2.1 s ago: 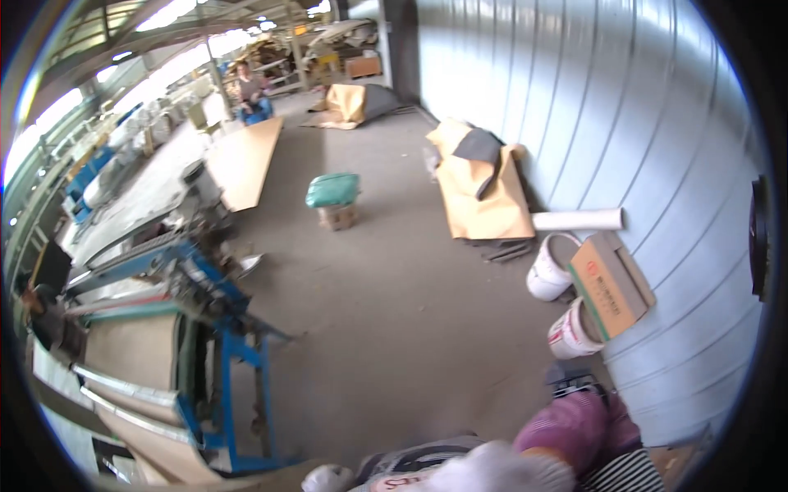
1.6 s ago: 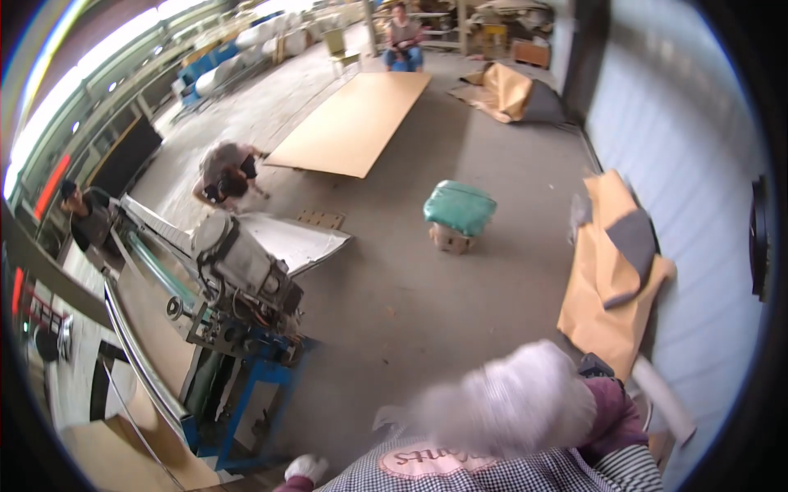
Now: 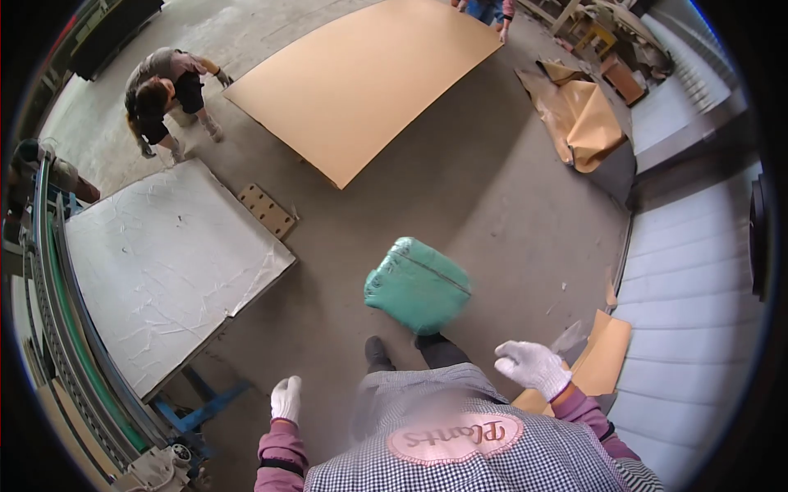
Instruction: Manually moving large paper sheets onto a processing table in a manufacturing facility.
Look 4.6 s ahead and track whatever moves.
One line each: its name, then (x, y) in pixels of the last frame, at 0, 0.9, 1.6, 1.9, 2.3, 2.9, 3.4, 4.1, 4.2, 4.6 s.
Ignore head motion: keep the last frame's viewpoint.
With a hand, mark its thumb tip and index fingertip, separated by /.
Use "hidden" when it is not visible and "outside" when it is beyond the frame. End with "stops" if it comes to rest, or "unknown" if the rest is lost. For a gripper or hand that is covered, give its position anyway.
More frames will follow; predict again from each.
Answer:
large brown paper sheet with gray edge: hidden hidden hidden hidden hidden (103, 316) (103, 316) (103, 316) (103, 316) (177, 222)
left hand: (297, 384)/(299, 389) (361, 327)/(361, 330) (332, 193)/(323, 198) (332, 188)/(320, 195) (332, 190)/(321, 192) (318, 199)/(307, 209) (295, 234)/(284, 233) (254, 321)/(261, 345) (247, 321)/(257, 331) (230, 274)/(234, 269)
right hand: (506, 360)/(505, 351) (491, 258)/(491, 262) (359, 177)/(359, 186) (355, 178)/(355, 184) (354, 176)/(355, 183) (363, 178)/(370, 183) (368, 179)/(373, 180) (352, 188)/(354, 191) (357, 187)/(358, 189) (353, 185)/(353, 184)

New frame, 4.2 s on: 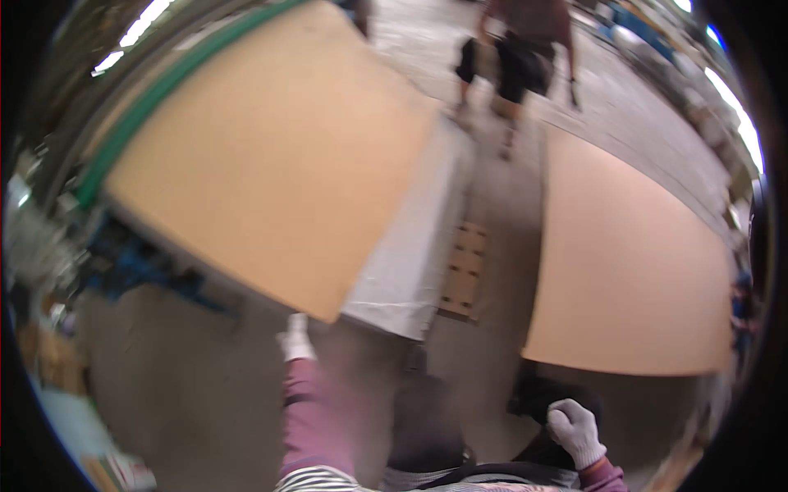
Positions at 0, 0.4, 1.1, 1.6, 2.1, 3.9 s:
large brown paper sheet with gray edge: (277, 166) (366, 166) (542, 105) (592, 228) (549, 185) (531, 202)
left hand: (306, 314)/(301, 326) (350, 283)/(363, 282) unknown
right hand: (558, 413)/(555, 414) (559, 407)/(558, 400) (595, 458)/(592, 428) (711, 346)/(695, 368) (731, 344)/(723, 352) (673, 327)/(667, 322)

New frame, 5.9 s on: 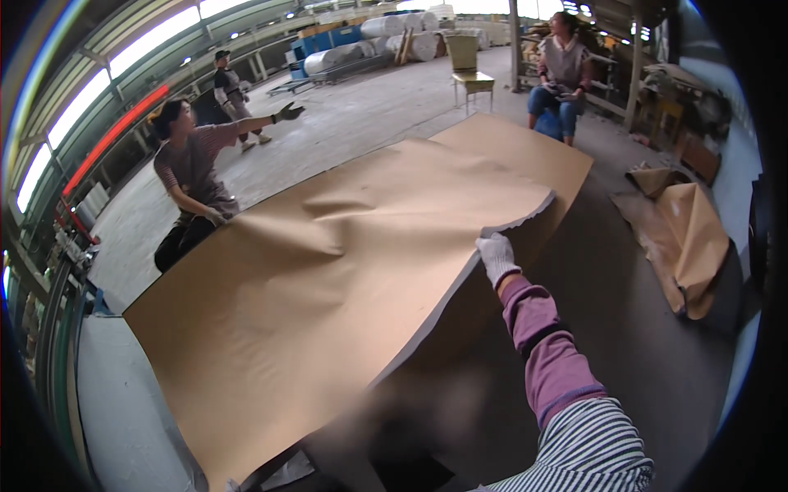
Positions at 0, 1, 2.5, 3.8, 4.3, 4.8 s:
large brown paper sheet with gray edge: (332, 283) (349, 313) (313, 330) outside stops
large brown paper sheet with gray edge: hidden (105, 427) (168, 442) (159, 408) (175, 398) (222, 358)
left hand: (224, 485)/(232, 478) (309, 434)/(301, 441) outside (220, 488)/(229, 475) (230, 484)/(246, 477) (216, 464)/(234, 450)
right hand: (472, 242)/(474, 245) (459, 368)/(461, 370) (385, 387)/(388, 390) (353, 387)/(361, 406) (417, 312)/(423, 332) (406, 314)/(407, 333)

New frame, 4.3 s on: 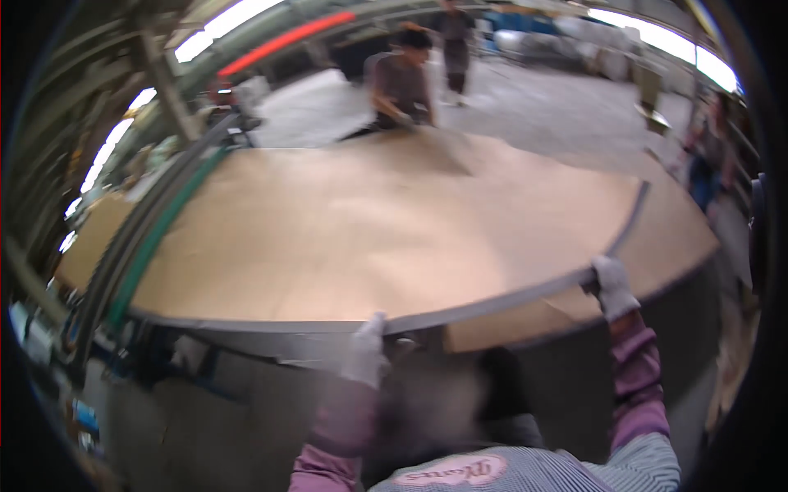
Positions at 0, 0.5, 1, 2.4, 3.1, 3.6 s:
large brown paper sheet with gray edge: (382, 234) (446, 224) (492, 204) (526, 238) (526, 263) (539, 272)
left hand: (382, 318)/(400, 320) (379, 299)/(402, 296) (295, 326)/(302, 325) (527, 323)/(530, 324) (430, 350)/(432, 353) (463, 361)/(460, 366)
right hand: (593, 258)/(588, 275) (581, 262)/(575, 275) (616, 223)/(614, 233) (603, 313)/(594, 314) (561, 335)/(564, 337) (584, 331)/(584, 333)

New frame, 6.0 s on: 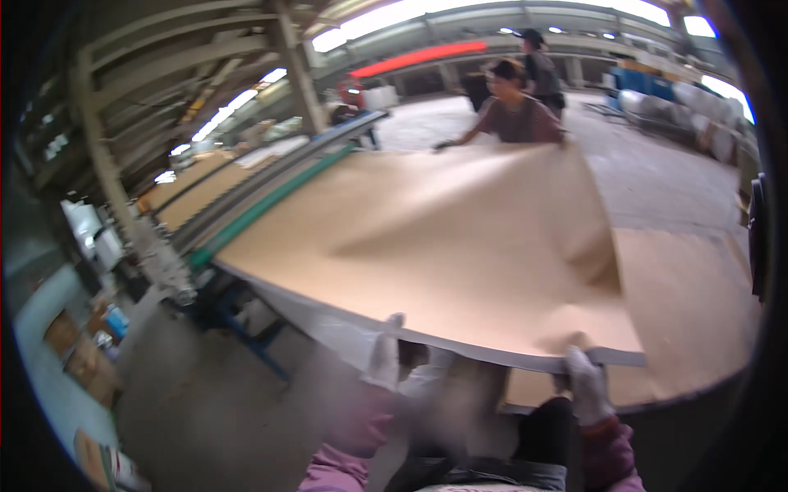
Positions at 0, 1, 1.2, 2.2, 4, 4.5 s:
large brown paper sheet with gray edge: (449, 246) (526, 279) (538, 272) (547, 253) (612, 302) (593, 305)
left hand: (399, 316)/(416, 327) (536, 365)/(537, 370) (432, 323)/(453, 325) (356, 303)/(355, 302) (469, 403)/(470, 403) (516, 400)/(514, 408)
right hand: (575, 349)/(564, 375) (573, 361)/(560, 366) (581, 364)/(581, 365) (727, 310)/(731, 300) (580, 413)/(576, 413) (590, 408)/(587, 412)

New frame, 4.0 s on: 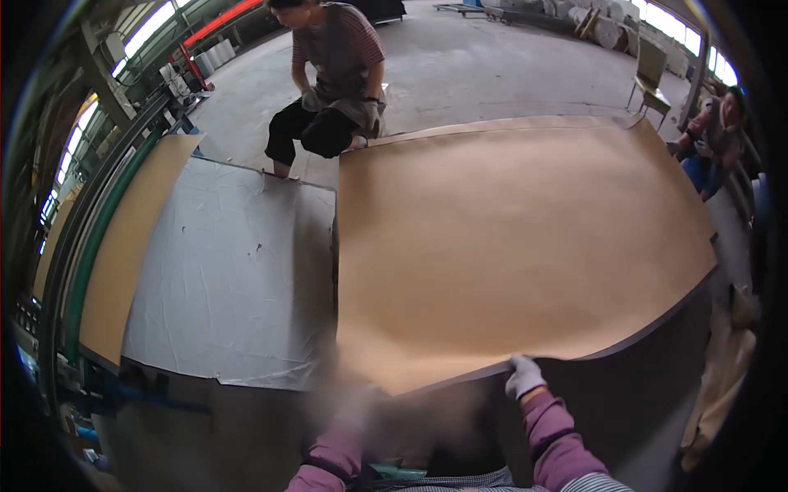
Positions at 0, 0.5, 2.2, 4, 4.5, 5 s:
large brown paper sheet with gray edge: (517, 246) (495, 241) hidden hidden hidden hidden
large brown paper sheet with gray edge: (129, 240) (129, 240) (189, 257) (254, 259) (223, 241) (300, 202)
left hand: (371, 387)/(373, 386) (426, 365)/(428, 372) (287, 395)/(306, 399) (300, 394)/(306, 378) (225, 354)/(245, 343) (147, 326)/(152, 324)
right hand: (511, 359)/(508, 357) (523, 347)/(521, 352) (368, 470)/(351, 445) (546, 375)/(539, 382) (515, 322)/(522, 333) (681, 243)/(679, 278)

